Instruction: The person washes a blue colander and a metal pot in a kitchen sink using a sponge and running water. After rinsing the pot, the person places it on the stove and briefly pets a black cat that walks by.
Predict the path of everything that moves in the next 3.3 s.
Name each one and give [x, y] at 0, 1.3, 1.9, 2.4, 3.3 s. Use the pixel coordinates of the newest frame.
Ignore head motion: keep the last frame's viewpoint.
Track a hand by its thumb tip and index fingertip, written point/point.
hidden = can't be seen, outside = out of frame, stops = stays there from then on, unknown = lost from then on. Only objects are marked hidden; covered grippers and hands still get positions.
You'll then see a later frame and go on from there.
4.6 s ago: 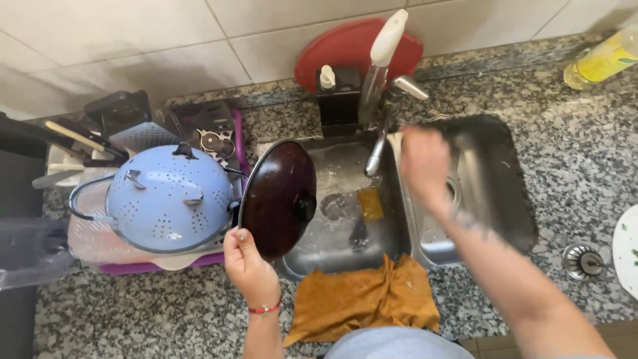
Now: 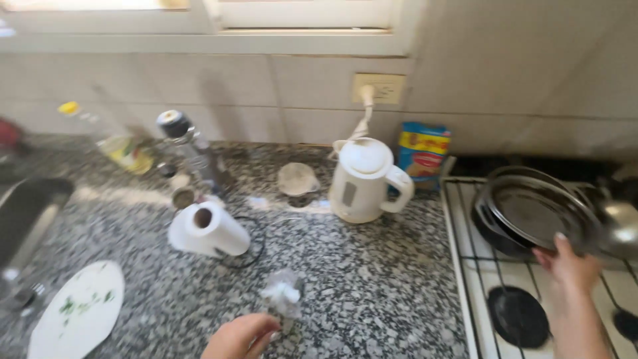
small white bowl: [297, 183] [299, 194] [318, 237] [318, 237] hidden
clear plastic wrap piece: [297, 177] [286, 188] [280, 216] [213, 312] outside
crumpled plastic bag: [283, 293] [283, 293] [283, 293] [279, 294] outside
left hand: [272, 333]/[276, 328] [133, 337]/[149, 329] [175, 327]/[181, 327] [244, 333]/[260, 300] outside
right hand: [560, 235]/[582, 253] [316, 218]/[305, 215] [307, 239]/[307, 238] [250, 332]/[250, 335] outside

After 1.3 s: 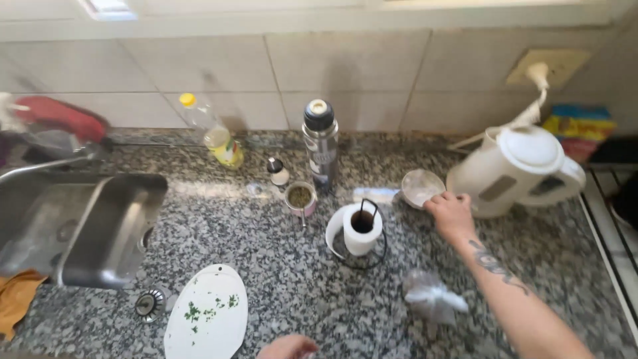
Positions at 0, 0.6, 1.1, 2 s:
small white bowl: [422, 190] [450, 237] [450, 237] hidden
clear plastic wrap piece: [423, 185] [461, 222] outside outside
crumpled plastic bag: [434, 298] [434, 298] [429, 302] outside
left hand: outside/[320, 349] [345, 345]/[347, 344] [460, 358]/[474, 321] outside
right hand: [445, 216]/[429, 213] [468, 244]/[467, 242] outside outside

